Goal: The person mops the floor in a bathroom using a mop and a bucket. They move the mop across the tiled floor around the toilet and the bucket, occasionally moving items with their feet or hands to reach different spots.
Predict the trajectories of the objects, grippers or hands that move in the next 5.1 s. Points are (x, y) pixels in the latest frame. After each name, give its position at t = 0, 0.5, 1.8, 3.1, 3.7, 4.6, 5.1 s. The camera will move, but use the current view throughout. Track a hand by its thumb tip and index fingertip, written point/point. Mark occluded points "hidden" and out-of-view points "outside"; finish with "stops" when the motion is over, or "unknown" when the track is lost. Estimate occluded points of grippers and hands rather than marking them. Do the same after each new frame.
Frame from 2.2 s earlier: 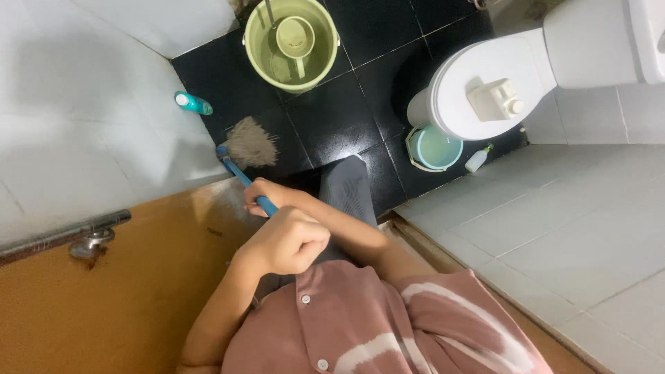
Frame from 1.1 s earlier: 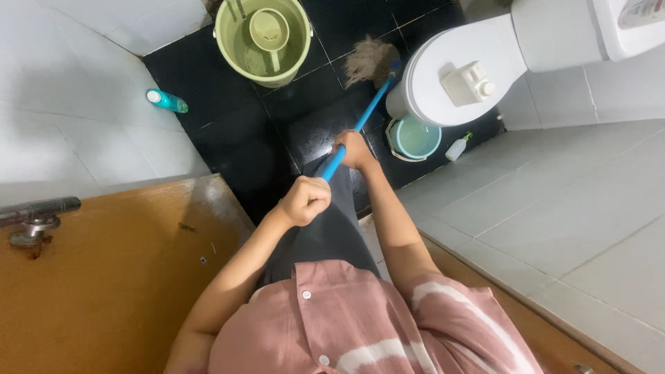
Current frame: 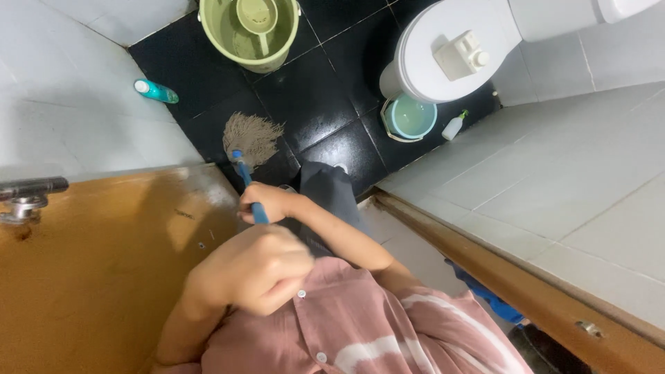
string mop with blue handle: (244, 172) (350, 160) (234, 147) (356, 83) (245, 129) (322, 31) (303, 61)
left hand: (293, 276)/(276, 280) (296, 259)/(285, 261) (318, 225)/(311, 228) (379, 175)/(364, 180) (361, 169)/(355, 175) (311, 117)/(306, 122) (257, 112)/(261, 119)
right hand: (241, 218)/(255, 216) (307, 196)/(315, 197) (239, 186)/(252, 184) (332, 134)/(343, 136) (268, 162)/(269, 154) (307, 92)/(309, 88) (280, 100)/(287, 100)

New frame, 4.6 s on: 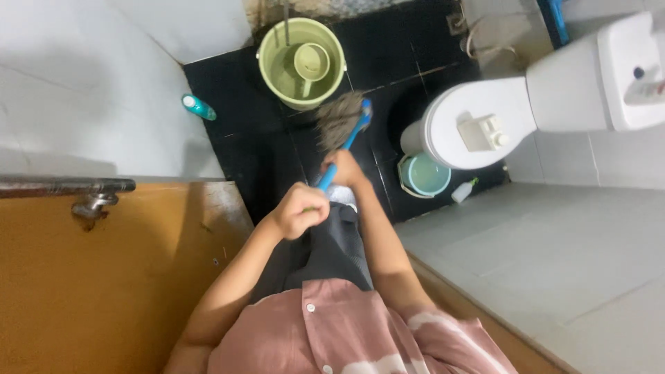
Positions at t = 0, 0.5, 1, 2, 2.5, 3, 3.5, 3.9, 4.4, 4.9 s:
string mop with blue handle: (351, 137) (328, 158) (322, 213) (326, 94) (345, 84) (394, 179) (365, 129) (315, 41) (301, 50) (361, 194)
left hand: (322, 217)/(317, 219) (275, 202)/(277, 208) (246, 191)/(248, 197) (325, 187)/(317, 187) (341, 194)/(337, 189) (365, 156)/(359, 157) (283, 139)/(284, 127) (251, 96)/(243, 86) (207, 4)/(214, 11) (317, 147)/(319, 152)
right hand: (324, 175)/(327, 172) (298, 176)/(304, 178) (288, 200)/(295, 205) (300, 120)/(306, 128) (310, 122)/(315, 129) (347, 164)/(350, 170) (319, 120)/(316, 134) (265, 64)/(273, 73) (243, 53)/(247, 57) (316, 172)/(315, 171)

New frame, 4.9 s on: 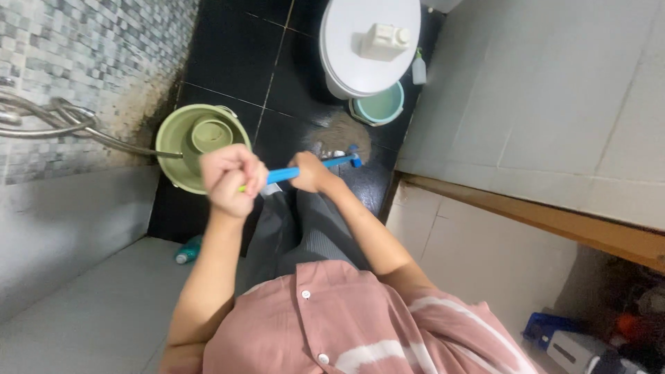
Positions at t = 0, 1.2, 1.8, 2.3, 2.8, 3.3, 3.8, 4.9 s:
string mop with blue handle: (334, 162) (145, 95) (107, 77) (265, 119) (365, 163) (264, 136) (147, 96) (354, 165)
left hand: (242, 174)/(246, 177) (178, 202)/(169, 204) (33, 149)/(41, 155) (143, 139)/(148, 143) (301, 184)/(302, 187) (258, 257)/(250, 256) (202, 195)/(195, 196) (287, 172)/(292, 180)
right hand: (292, 177)/(292, 176) (160, 150)/(166, 152) (121, 143)/(130, 142) (233, 151)/(234, 150) (324, 181)/(326, 181) (249, 175)/(260, 182) (175, 155)/(182, 151) (318, 180)/(319, 178)

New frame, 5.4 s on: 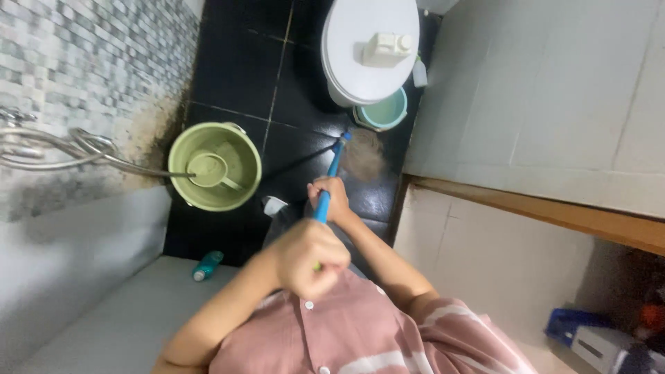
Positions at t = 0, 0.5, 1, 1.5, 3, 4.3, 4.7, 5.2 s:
string mop with blue handle: (336, 163) (255, 107) (229, 126) (233, 155) outside outside outside outside
left hand: (330, 270)/(323, 270) (288, 199)/(283, 199) (195, 220)/(193, 219) (184, 263)/(183, 261) (207, 79)/(198, 69) outside (246, 43)/(240, 44) (212, 17)/(207, 15)
right hand: (311, 186)/(320, 197) (255, 136)/(268, 142) (219, 170)/(227, 172) (224, 193)/(238, 194) (232, 71)/(242, 71) (222, 62)/(236, 60) (215, 37)/(223, 34) (204, 33)/(209, 29)

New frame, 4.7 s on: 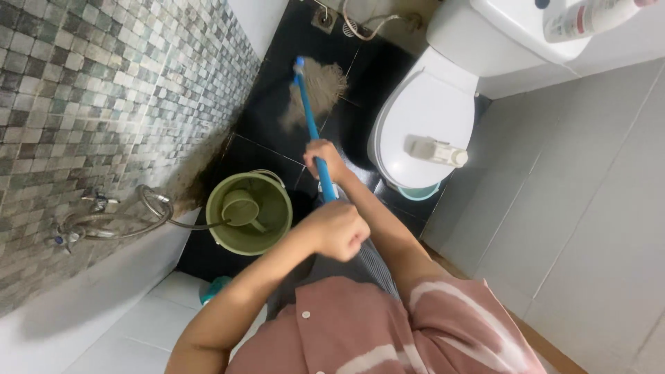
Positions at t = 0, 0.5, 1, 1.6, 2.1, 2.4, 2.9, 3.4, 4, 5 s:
string mop with blue handle: (310, 116) (300, 102) (353, 152) (279, 232) (202, 276) (232, 302) (377, 358) outside outside outside
left hand: (351, 240)/(346, 243) (328, 214)/(325, 213) (287, 190)/(288, 201) (283, 371)/(281, 373) outside outside outside outside outside outside
right hand: (308, 166)/(316, 167) (296, 154)/(303, 153) (309, 182)/(315, 183) (267, 251)/(279, 250) (195, 289)/(194, 276) (195, 302)/(200, 297) (321, 321)/(324, 318) (368, 357)/(370, 356) outside outside

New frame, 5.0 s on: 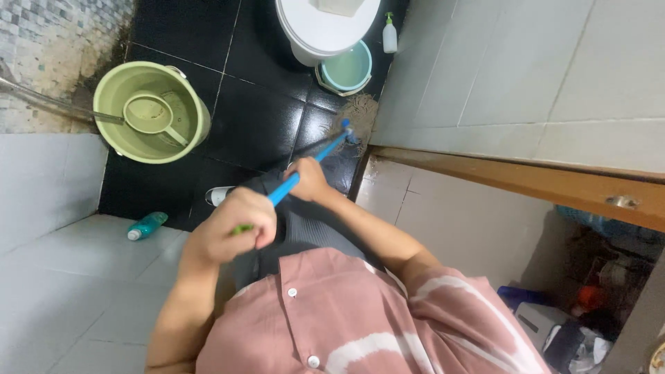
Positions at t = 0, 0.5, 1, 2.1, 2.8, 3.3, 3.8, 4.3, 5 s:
string mop with blue handle: (328, 150) (162, 131) (160, 139) (181, 94) (198, 102) (259, 139) (122, 106) (107, 107) (201, 127)
left hand: (259, 239)/(255, 238) (185, 256)/(175, 257) (21, 275)/(18, 267) (220, 201)/(211, 206) (122, 197)/(125, 202) (177, 203)/(174, 208) (177, 218)/(170, 226) (71, 221)/(65, 223) (60, 216)/(57, 219)
right hand: (285, 185)/(288, 181) (174, 183)/(188, 181) (162, 200)/(164, 195) (207, 130)/(223, 136) (197, 144)/(210, 146) (248, 169)/(257, 166) (166, 141)/(182, 148) (144, 157)/(155, 156) (205, 168)/(220, 167)

